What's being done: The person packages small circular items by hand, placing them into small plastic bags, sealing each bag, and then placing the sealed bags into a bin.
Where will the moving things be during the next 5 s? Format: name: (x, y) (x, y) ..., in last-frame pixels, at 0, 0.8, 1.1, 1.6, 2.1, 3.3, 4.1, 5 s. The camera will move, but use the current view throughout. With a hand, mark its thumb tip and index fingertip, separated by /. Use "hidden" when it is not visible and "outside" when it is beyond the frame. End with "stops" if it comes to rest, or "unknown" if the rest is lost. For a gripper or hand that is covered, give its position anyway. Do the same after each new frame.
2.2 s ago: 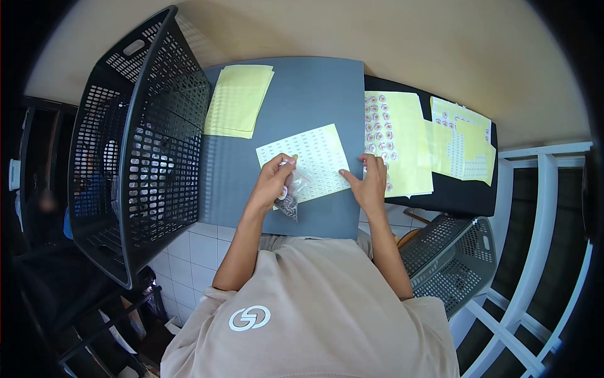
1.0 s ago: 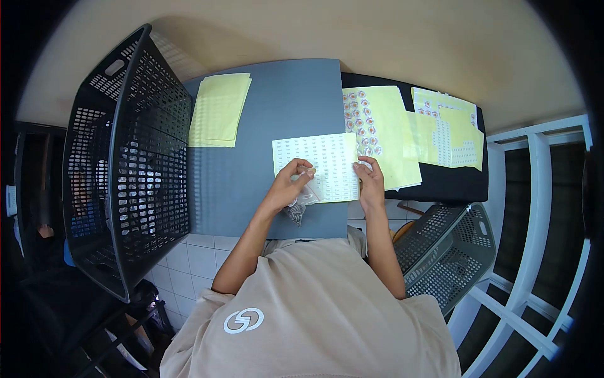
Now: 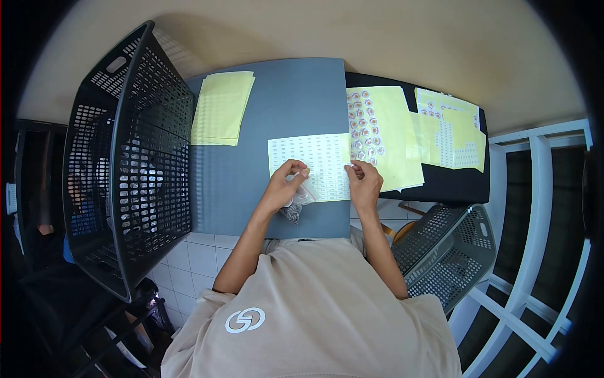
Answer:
small zip bag of dark rings: (296, 202) (295, 192) (305, 179) (309, 166) (305, 164) (296, 233) (271, 273) (429, 264)
tiny white label: (350, 164) (351, 157) (318, 164) (311, 155) (308, 148) hidden hidden hidden
left hand: (306, 174)/(305, 169) (293, 162)/(297, 176) (297, 148)/(307, 159) (292, 141)/(311, 144) (295, 149)/(307, 149) (296, 205)/(295, 206) (262, 256)/(265, 258) (370, 282)/(367, 278)
right hand: (348, 168)/(353, 163) (349, 159)/(354, 153) (321, 166)/(336, 141) (318, 159)/(322, 157) (308, 149)/(318, 147) (302, 212)/(302, 211) (329, 318)/(331, 313) (430, 262)/(429, 258)

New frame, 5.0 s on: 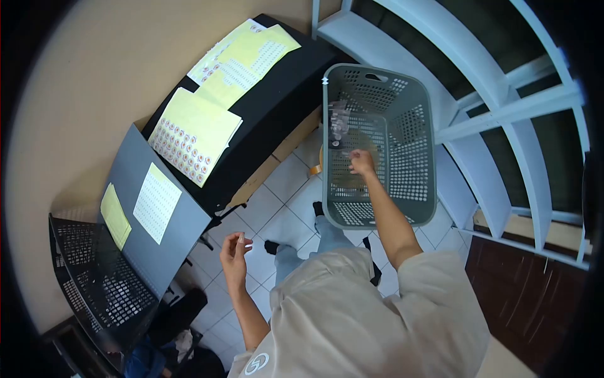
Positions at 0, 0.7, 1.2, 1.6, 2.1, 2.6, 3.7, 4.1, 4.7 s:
small zip bag of dark rings: (355, 160) (342, 142) hidden hidden hidden hidden hidden hidden hidden
small zip bag of dark rings: hidden hidden hidden hidden hidden hidden (84, 316) (130, 246) (132, 233)
round white and orange sticker: hidden hidden hidden hidden hidden hidden (177, 146) (193, 138) hidden
left hand: (242, 237)/(244, 235) (256, 246)/(258, 245) (164, 223)/(169, 220) (131, 294)/(129, 286) (84, 345)/(88, 346) (122, 299)/(120, 296) (74, 318)/(75, 316) (119, 244)/(122, 241) (121, 231)/(126, 225)
right hand: (352, 156)/(349, 155) (346, 141)/(346, 136) (350, 134)/(349, 132) (241, 143)/(243, 140) (167, 191)/(169, 190) (166, 193)/(169, 193) (184, 154)/(186, 154) (195, 140)/(195, 132) (198, 133)/(201, 133)

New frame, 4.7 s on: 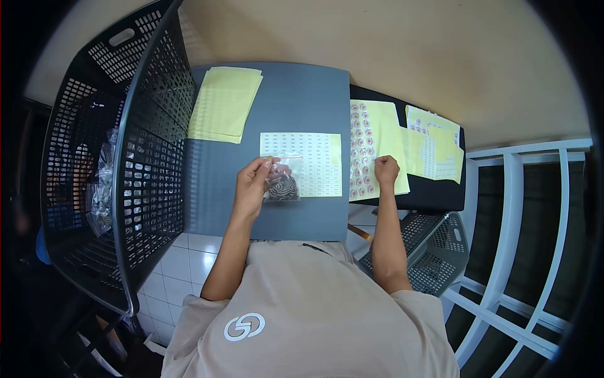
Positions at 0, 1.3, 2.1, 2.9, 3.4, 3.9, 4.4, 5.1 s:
small zip bag of dark rings: (281, 180) (303, 156) (309, 158) (299, 166) (298, 164) (317, 167) (312, 162) (305, 146)
round white and orange sticker: hidden (337, 107) (348, 109) (322, 117) (341, 130) (365, 127) (365, 117) (316, 155)
left hand: (267, 159)/(279, 160) (296, 141)/(299, 139) (296, 149)/(305, 141) (297, 146)/(298, 150) (282, 135)/(287, 140) (309, 140)/(312, 146) (299, 143)/(315, 147) (293, 125)/(313, 129)
right hand: (379, 159)/(379, 161) (327, 140)/(349, 112) (337, 137)/(358, 112) (312, 147)/(333, 120) (329, 158)/(350, 133) (355, 158)/(376, 130) (352, 149)/(373, 121) (327, 156)/(330, 151)

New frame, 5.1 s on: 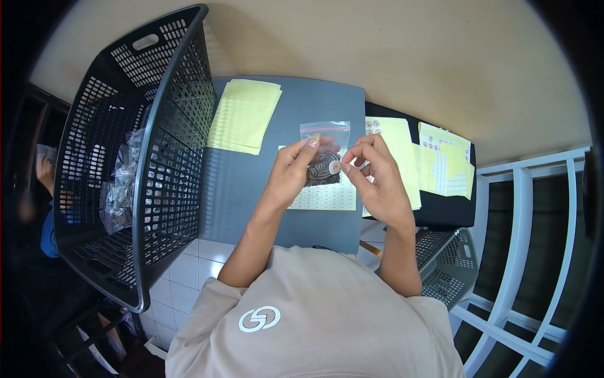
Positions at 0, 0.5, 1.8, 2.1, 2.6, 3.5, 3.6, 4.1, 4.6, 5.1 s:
sheet of small white labels: (317, 178) (317, 178) (317, 178) (317, 178) (317, 178) (328, 177) (329, 178) (328, 176) (315, 168) (315, 168)
small zip bag of dark rings: (324, 158) (324, 164) (319, 169) (316, 184) (294, 192) (311, 207) (313, 208) (313, 208) (299, 199) (309, 154)
round white and orange sticker: (335, 166) (330, 175) (320, 175) (315, 187) (291, 194) (306, 207) (307, 208) (307, 208) (293, 201) (314, 164)
tiny white label: hidden hidden hidden hidden hidden hidden hidden (363, 175) (373, 168) (411, 131)
left hand: (314, 138)/(332, 143) (317, 142)/(334, 145) (306, 150)/(324, 153) (302, 161)/(320, 167) (286, 171)/(296, 177) (314, 186)/(318, 190) (315, 186)/(320, 191) (314, 187)/(318, 192) (296, 177)/(301, 182) (286, 138)/(308, 135)
right hand: (345, 168)/(348, 163) (346, 171)/(342, 166) (317, 179)/(328, 161) (326, 185)/(324, 174) (346, 190)/(347, 188) (363, 185)/(368, 175) (365, 183)/(370, 175) (364, 177)/(368, 176) (371, 171)/(372, 170) (385, 158)/(413, 132)

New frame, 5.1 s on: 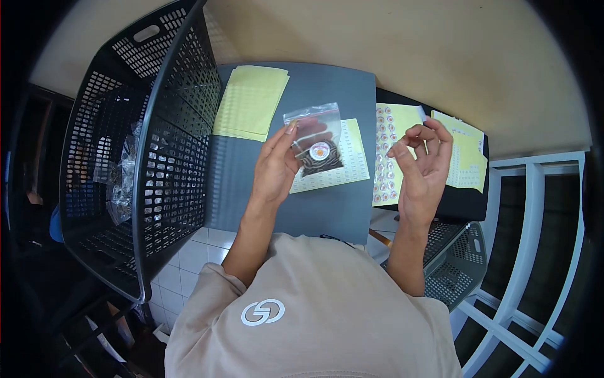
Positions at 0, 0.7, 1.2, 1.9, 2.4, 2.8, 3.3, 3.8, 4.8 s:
small zip bag of dark rings: (315, 141) (334, 152) (332, 155) (349, 176) (369, 198) (435, 243) (433, 265) hidden hidden
round white and orange sticker: (320, 151) hidden hidden (346, 184) (356, 203) (436, 248) (430, 267) hidden hidden
left hand: (290, 124)/(314, 121) (318, 135)/(343, 128) (320, 141)/(343, 135) (343, 149)/(348, 152) (373, 177)/(368, 184) (416, 225)/(424, 216) (439, 208)/(435, 202) (431, 222)/(428, 217) (74, 283)/(83, 258)
right hand: (396, 146)/(426, 119) (334, 142)/(338, 141) (336, 141)/(358, 134) (374, 157)/(373, 158) (384, 205)/(386, 200) (449, 250)/(446, 247) (435, 271)/(435, 270) (416, 248)/(415, 248) (397, 153)/(396, 151)

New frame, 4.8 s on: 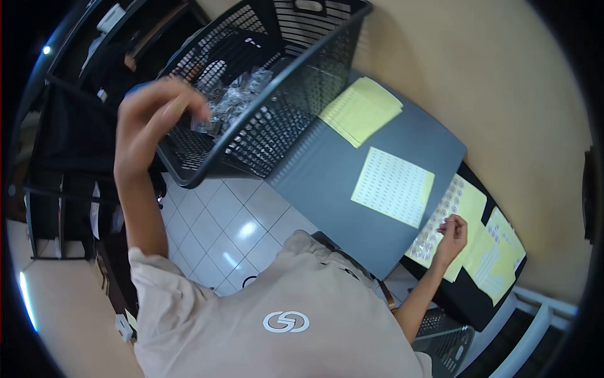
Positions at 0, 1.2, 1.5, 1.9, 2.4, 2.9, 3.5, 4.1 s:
small zip bag of dark rings: hidden (203, 32) (133, 141) (363, 179) (390, 195) (382, 210) (381, 200) (372, 211)
left hand: (181, 108)/(196, 105) (189, 24)/(185, 33) (125, 118)/(104, 117) (355, 181)/(349, 159) (398, 174)/(398, 182) (399, 191)/(387, 199) (389, 174)/(378, 186) (390, 190)/(388, 195)
right hand: (451, 219)/(451, 217) (435, 235)/(435, 234) (429, 224)/(429, 226) (427, 199)/(423, 203) (408, 194)/(406, 191) (393, 203)/(391, 204) (395, 211)/(394, 214) (421, 222)/(436, 217)

